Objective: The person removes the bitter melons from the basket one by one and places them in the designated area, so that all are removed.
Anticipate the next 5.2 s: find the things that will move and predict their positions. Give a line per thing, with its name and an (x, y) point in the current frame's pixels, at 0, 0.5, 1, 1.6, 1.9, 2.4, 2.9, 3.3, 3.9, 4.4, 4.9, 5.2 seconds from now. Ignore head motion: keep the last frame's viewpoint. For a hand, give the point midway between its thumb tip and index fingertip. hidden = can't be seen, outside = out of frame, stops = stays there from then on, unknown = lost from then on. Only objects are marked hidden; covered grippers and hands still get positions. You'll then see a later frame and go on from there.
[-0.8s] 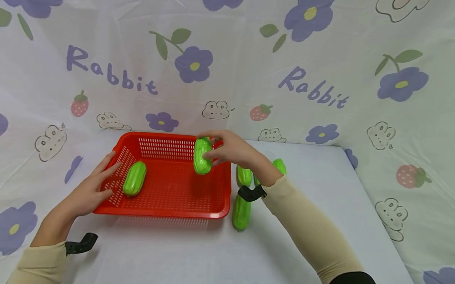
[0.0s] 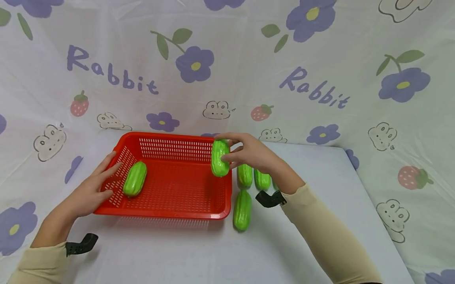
green bitter melon: (220, 157) (227, 160) (240, 164) (254, 169) (261, 173) (267, 182) (268, 190) (269, 199) (265, 210) (264, 215) stops
right hand: (223, 148) (230, 151) (241, 155) (255, 160) (262, 164) (267, 172) (267, 179) (266, 187) (263, 198) (262, 201) stops

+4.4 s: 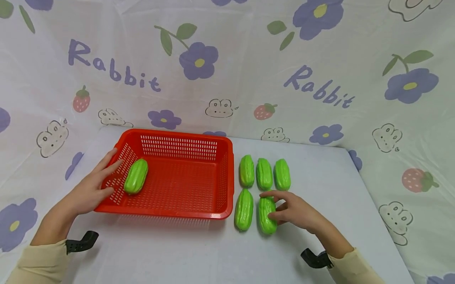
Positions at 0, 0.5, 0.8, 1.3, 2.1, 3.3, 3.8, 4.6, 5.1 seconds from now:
green bitter melon: (267, 215) (268, 214) (269, 215) (268, 215) (265, 225) stops
right hand: (265, 201) (265, 201) (265, 201) (265, 199) (272, 175) (237, 151) (218, 146) (196, 142) (183, 144)

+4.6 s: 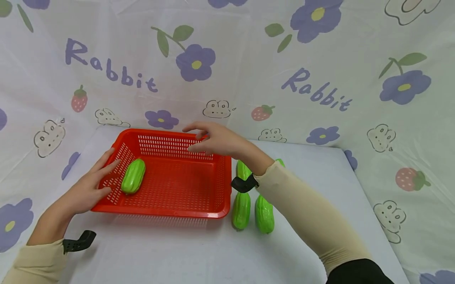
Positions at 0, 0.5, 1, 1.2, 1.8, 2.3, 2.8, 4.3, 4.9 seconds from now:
green bitter melon: (133, 176) (133, 176) (133, 176) (133, 176) (133, 176) (133, 176) (132, 176) (144, 175) (151, 172)
right hand: (194, 142) (180, 143) (168, 149) (166, 150) (158, 157) (147, 163) (142, 168) (150, 171) (155, 169)

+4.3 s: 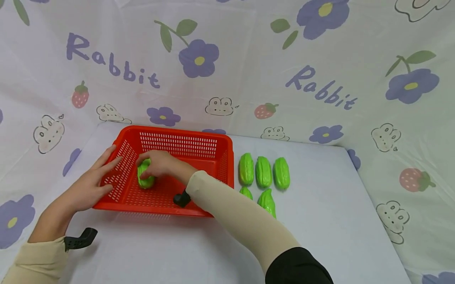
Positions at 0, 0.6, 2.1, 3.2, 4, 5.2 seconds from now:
green bitter melon: (146, 173) (152, 170) (164, 159) (181, 154) (205, 157) (239, 166)
right hand: (151, 169) (157, 167) (169, 157) (186, 153) (207, 155) (240, 163)

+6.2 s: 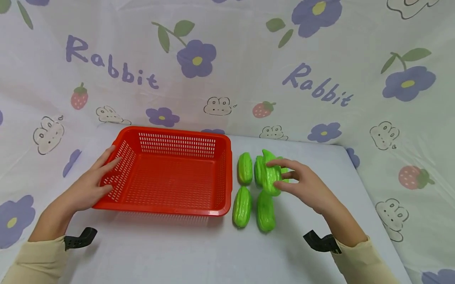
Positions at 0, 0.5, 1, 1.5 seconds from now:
green bitter melon: (272, 174) (286, 183) (291, 195) (288, 211)
right hand: (271, 171) (283, 178) (287, 189) (284, 203)

